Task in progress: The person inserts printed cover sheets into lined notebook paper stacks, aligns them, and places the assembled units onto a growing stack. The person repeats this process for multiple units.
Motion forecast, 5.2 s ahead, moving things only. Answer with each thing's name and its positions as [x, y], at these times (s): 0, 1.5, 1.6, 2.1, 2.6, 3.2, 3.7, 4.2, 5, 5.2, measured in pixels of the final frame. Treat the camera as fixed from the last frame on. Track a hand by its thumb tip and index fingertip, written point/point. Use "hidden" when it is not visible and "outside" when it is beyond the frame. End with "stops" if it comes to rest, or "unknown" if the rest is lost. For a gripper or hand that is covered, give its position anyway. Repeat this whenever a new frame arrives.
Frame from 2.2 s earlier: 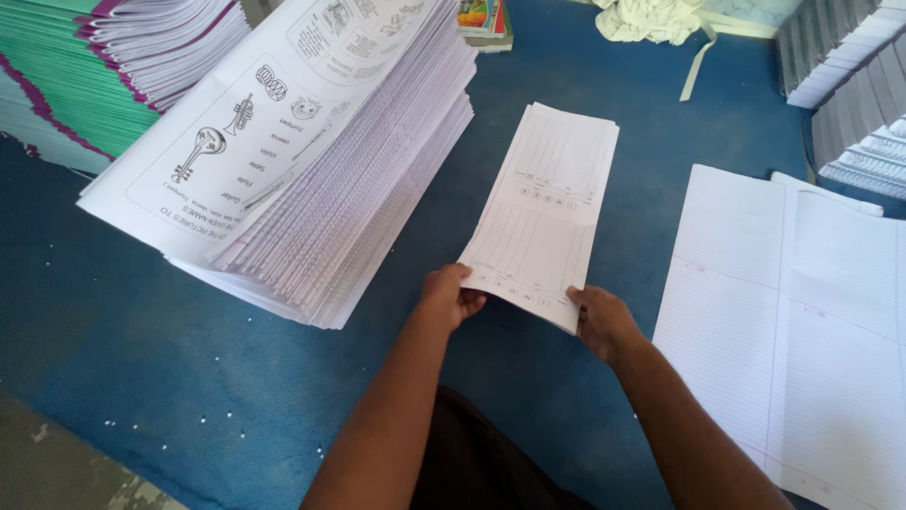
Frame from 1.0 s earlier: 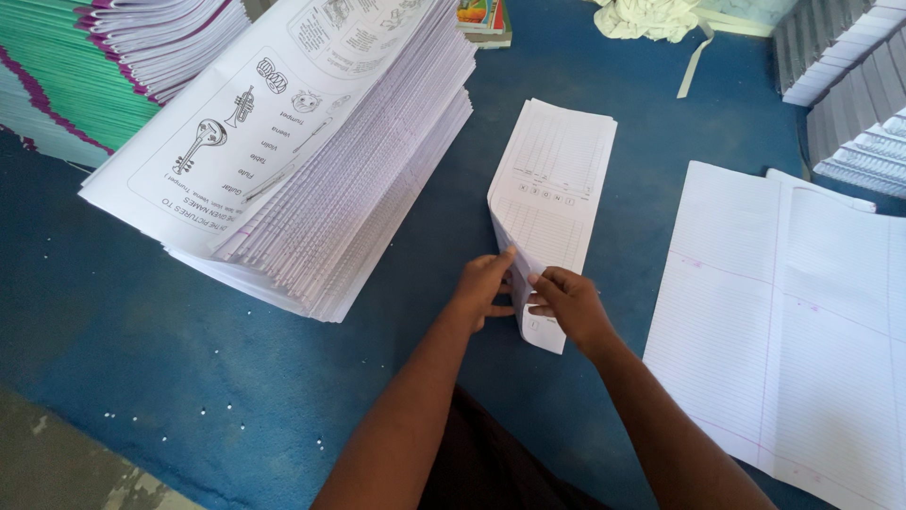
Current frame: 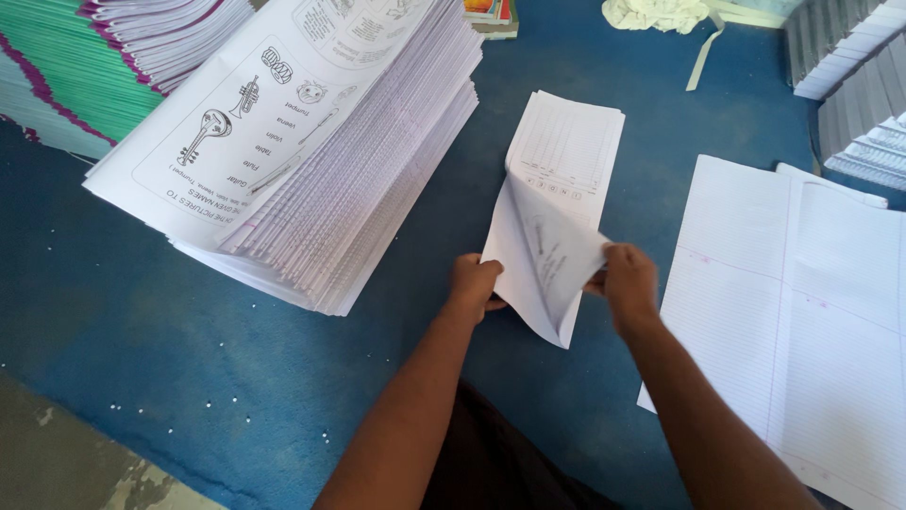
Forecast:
bunch of printed white cover sheets: [555, 215] [588, 230] [587, 231] [590, 231] [589, 231] [594, 230] stops
left hand: [502, 265]/[503, 262] [546, 307]/[550, 283] [561, 327]/[570, 294] [564, 341]/[579, 303] [564, 337]/[577, 304] [573, 323]/[585, 289] [590, 319]/[596, 286] [603, 317]/[599, 286] [598, 317]/[600, 288] [596, 314]/[597, 285]
right hand: [610, 247]/[595, 253] [703, 367]/[687, 368] [700, 366]/[685, 368] [699, 368]/[682, 367] [698, 366]/[679, 367] [697, 352]/[683, 374] [607, 329]/[597, 334] [602, 317]/[592, 316] [621, 318]/[605, 313] [641, 319]/[626, 314]

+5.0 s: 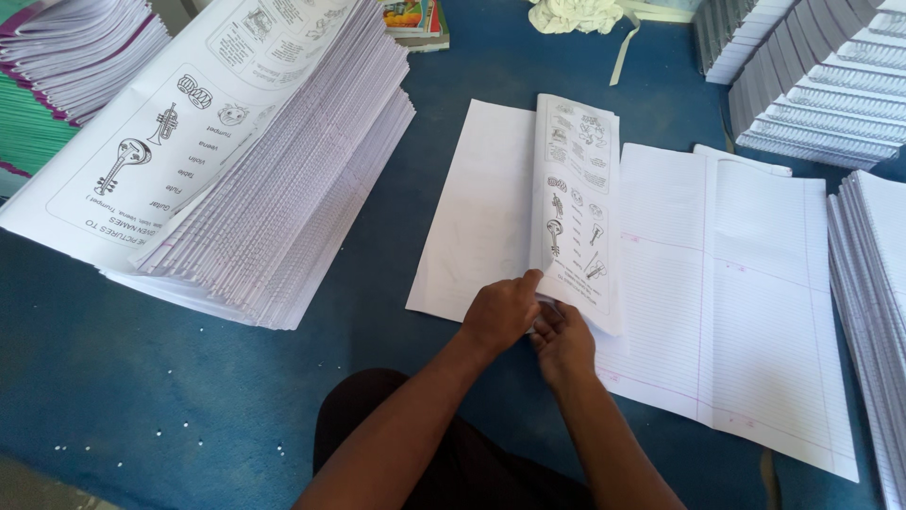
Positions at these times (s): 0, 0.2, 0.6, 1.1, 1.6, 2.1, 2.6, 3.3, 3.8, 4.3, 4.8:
bunch of printed white cover sheets: [528, 217] [526, 217] [529, 214] [521, 215] [519, 214] [524, 208] [528, 221] [531, 219] [518, 215] [477, 204] [470, 210]
left hand: [536, 303]/[535, 276] [534, 300]/[532, 273] [525, 308]/[532, 281] [529, 303]/[509, 247] [487, 267]/[481, 248] [443, 262]/[438, 269] [424, 275]/[413, 276] [448, 274]/[424, 274] [420, 248]/[412, 243] [381, 243]/[373, 239] [372, 243]/[362, 237]
right hand: [563, 303]/[549, 300] [581, 301]/[569, 299] [579, 284]/[576, 284] [527, 298]/[526, 291] [534, 277]/[537, 271] [579, 301]/[577, 304] [581, 323]/[574, 334] [575, 328]/[565, 342] [575, 319]/[568, 341] [566, 321]/[563, 331] [565, 326]/[562, 333]

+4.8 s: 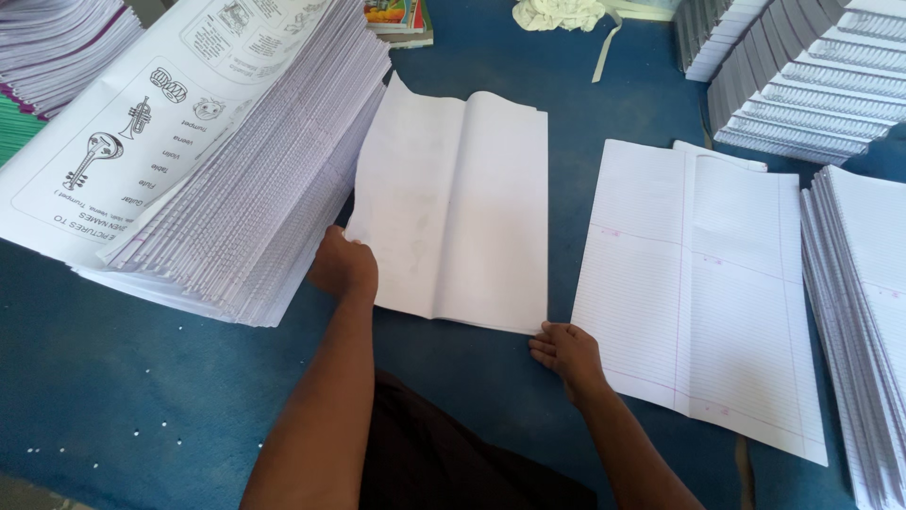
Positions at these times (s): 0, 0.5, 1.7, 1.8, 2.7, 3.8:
left hand: [353, 242]/[342, 235] [350, 251]/[346, 240] [361, 262]/[325, 247] [363, 263]/[326, 250] [358, 261]/[345, 251] [408, 253]/[388, 230]
right hand: [547, 322]/[544, 329] [546, 323]/[543, 328] [514, 308]/[545, 307] [514, 312]/[549, 311] [527, 317]/[538, 331] [563, 321]/[581, 311]

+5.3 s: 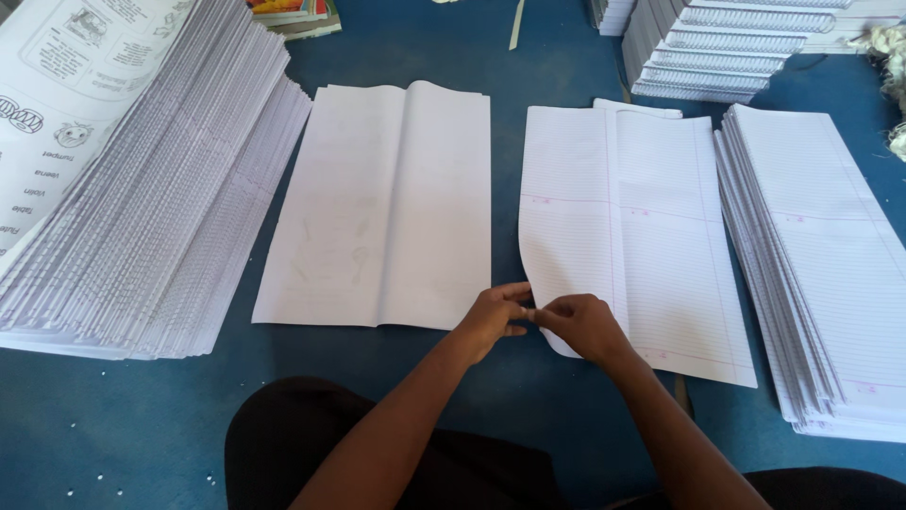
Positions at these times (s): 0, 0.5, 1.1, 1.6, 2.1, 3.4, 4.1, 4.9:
folded section of lined paper: [825, 224] [825, 224] [825, 224] [825, 224] [851, 235] [799, 191] [726, 203] [706, 218]
left hand: [528, 307]/[530, 289] [518, 302]/[520, 287] [526, 297]/[529, 317] [522, 300]/[524, 315] stops
right hand: [535, 316]/[547, 321] [548, 318]/[558, 322] [563, 290]/[574, 298] [745, 280]/[784, 257] [761, 306]/[817, 320] [798, 230]/[814, 216] [742, 202]/[761, 178] [729, 229]/[750, 206]

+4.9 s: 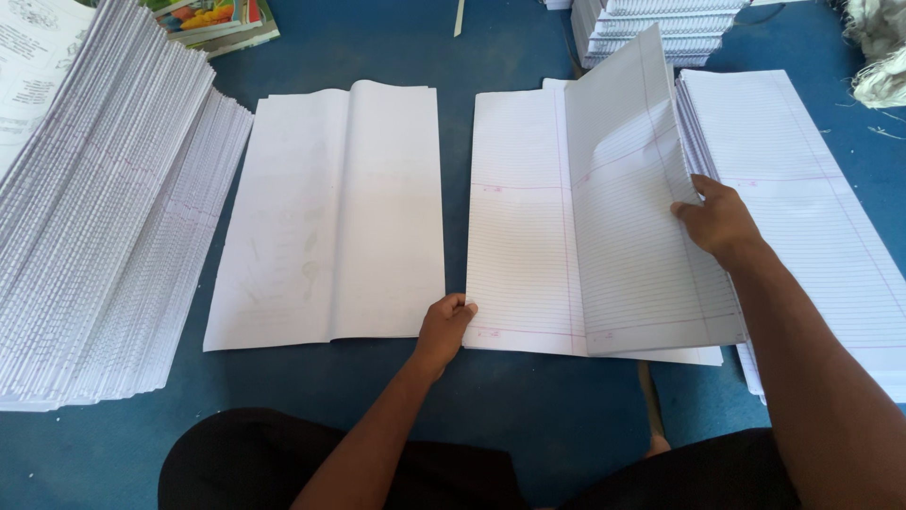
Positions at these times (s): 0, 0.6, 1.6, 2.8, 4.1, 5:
folded section of lined paper: [643, 198] [641, 200] [664, 200] [640, 203] [623, 213] [561, 220]
wide lined paper sheet: [552, 217] [553, 218] [627, 200] [633, 204] [618, 212] [566, 218]
left hand: [473, 304]/[480, 307] [504, 283]/[509, 295] [675, 286]/[674, 291] [571, 275]/[570, 276] [566, 289]/[557, 293] [322, 269]/[325, 271]
right hand: [675, 205]/[696, 179] [677, 208]/[702, 183] [674, 186]/[691, 207] [675, 226]/[675, 221] [651, 247]/[661, 244] [598, 256]/[614, 254]

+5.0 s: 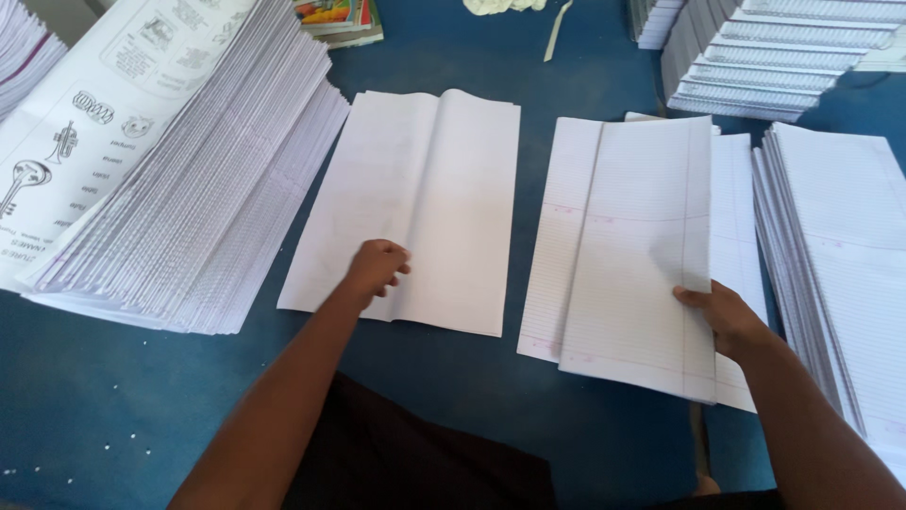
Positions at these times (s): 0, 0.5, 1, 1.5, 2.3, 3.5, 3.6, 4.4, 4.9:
folded section of lined paper: [646, 246] [641, 248] [642, 251] [641, 251] [641, 251] [639, 250] [640, 250] [600, 223] [494, 197]
wide lined paper sheet: [646, 246] [641, 248] [642, 251] [641, 251] [641, 251] [639, 250] [640, 250] [600, 223] [494, 197]
left hand: [406, 256]/[406, 259] [316, 274]/[307, 269] [308, 276]/[293, 272] [318, 282]/[278, 275] [305, 268]/[294, 271] [303, 252]/[296, 258] [302, 249]/[295, 259] [346, 218]/[353, 226] [368, 219]/[376, 231]
right hand: [675, 287]/[690, 289] [669, 293]/[685, 292] [666, 294]/[682, 292] [665, 294]/[679, 293] [665, 297]/[681, 295] [663, 296]/[681, 296] [664, 295]/[680, 296] [630, 267]/[639, 262] [522, 234]/[529, 230]

